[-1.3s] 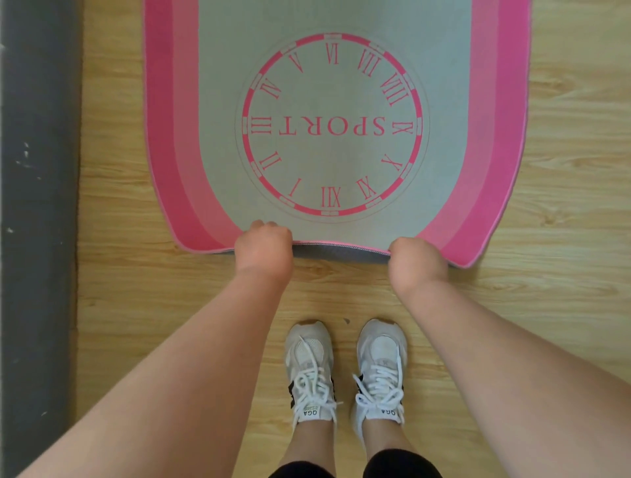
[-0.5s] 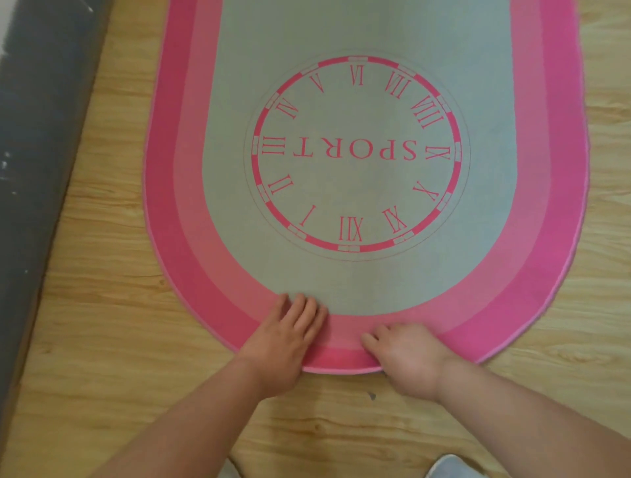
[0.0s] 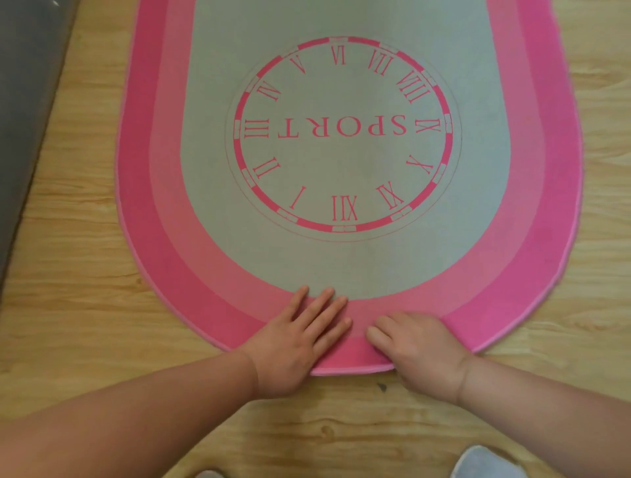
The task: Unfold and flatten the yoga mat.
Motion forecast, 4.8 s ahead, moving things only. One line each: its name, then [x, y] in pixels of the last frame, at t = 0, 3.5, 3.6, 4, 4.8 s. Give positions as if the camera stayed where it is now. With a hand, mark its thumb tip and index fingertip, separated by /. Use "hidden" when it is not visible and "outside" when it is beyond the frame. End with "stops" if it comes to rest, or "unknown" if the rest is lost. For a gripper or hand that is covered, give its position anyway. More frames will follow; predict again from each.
pink and grey yoga mat: [347, 163] outside outside outside [324, 66]
right hand: [404, 362]/[385, 345] [389, 313]/[389, 280] [401, 309]/[391, 280] [371, 294]/[368, 249] [362, 273]/[362, 226]

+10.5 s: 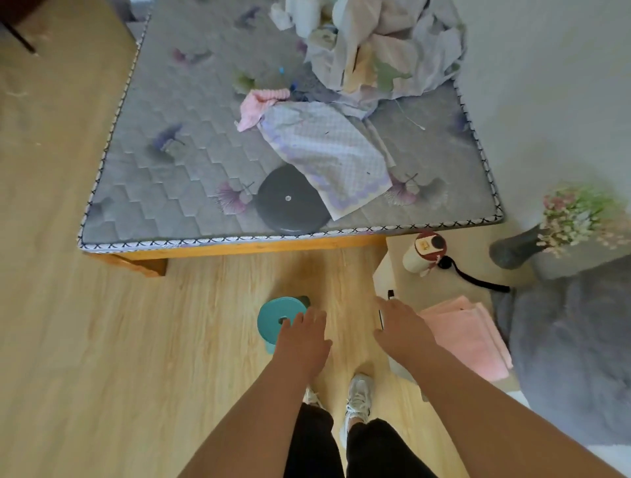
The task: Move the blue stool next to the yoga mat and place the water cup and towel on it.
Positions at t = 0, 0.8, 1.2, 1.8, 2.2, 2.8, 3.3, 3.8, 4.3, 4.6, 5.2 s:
small teal-blue stool: [279, 319] [279, 319] [279, 319] [279, 319] [285, 322] [238, 347] [151, 427] [103, 449] [93, 437] stops
left hand: [329, 336]/[321, 309] [238, 305]/[220, 289] [246, 310]/[229, 307] [272, 333]/[264, 341] [280, 339]/[283, 341] [221, 376]/[214, 376] [123, 477]/[121, 473] outside outside outside outside
right hand: [377, 325]/[374, 293] [274, 272]/[264, 249] [276, 274]/[263, 256] [278, 301]/[271, 287] [281, 310]/[278, 299] [232, 336]/[231, 324] [135, 426]/[139, 408] [73, 450]/[79, 437] [67, 440]/[74, 431] [65, 443]/[72, 432] [22, 462]/[32, 437]

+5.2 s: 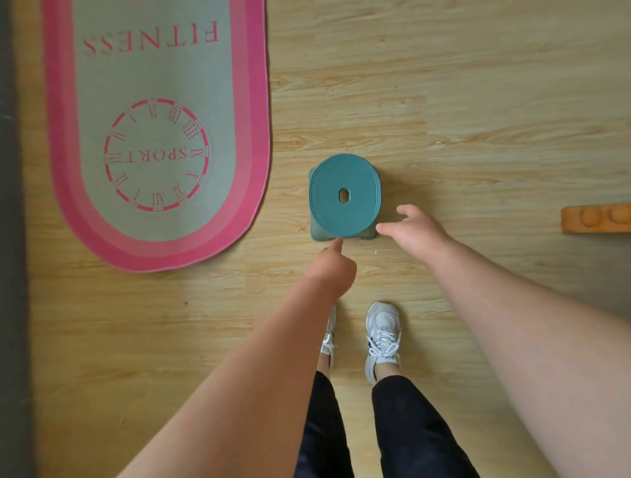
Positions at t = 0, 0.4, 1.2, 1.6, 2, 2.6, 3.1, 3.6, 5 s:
left hand: [340, 269]/[336, 236] [384, 330]/[353, 254] outside outside outside outside outside outside outside
right hand: [377, 223]/[397, 205] [490, 283]/[515, 209] outside unknown

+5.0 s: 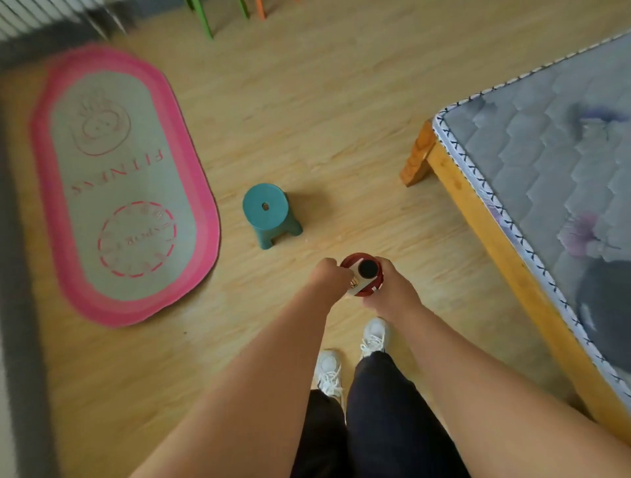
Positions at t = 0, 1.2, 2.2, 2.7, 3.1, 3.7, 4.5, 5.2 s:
white water cup with red lid: [361, 275] [260, 186] [264, 196] stops
left hand: [345, 275]/[340, 268] [237, 175]/[240, 177] [247, 182]/[242, 183] [244, 166]/[246, 170] [250, 160]/[246, 164] [350, 215]/[345, 209] outside outside
right hand: [360, 298]/[370, 265] [250, 181]/[253, 168] [254, 184]/[263, 172] [259, 169]/[263, 158] [266, 162]/[271, 147] [365, 246]/[396, 227] outside outside

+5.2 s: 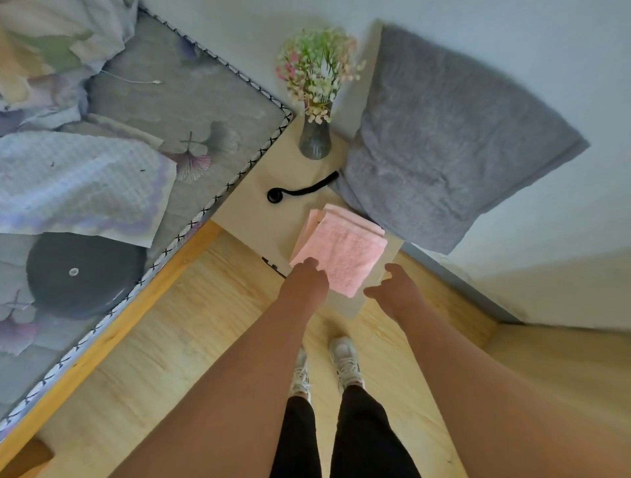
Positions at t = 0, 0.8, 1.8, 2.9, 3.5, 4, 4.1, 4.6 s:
folded pink towel: [340, 248] [343, 252] [240, 349] outside outside outside outside outside
left hand: [309, 281]/[312, 267] [321, 257]/[304, 252] [215, 349]/[219, 358] outside outside outside outside outside
right hand: [365, 291]/[386, 265] [356, 265]/[371, 255] [251, 338]/[241, 311] outside outside outside outside outside

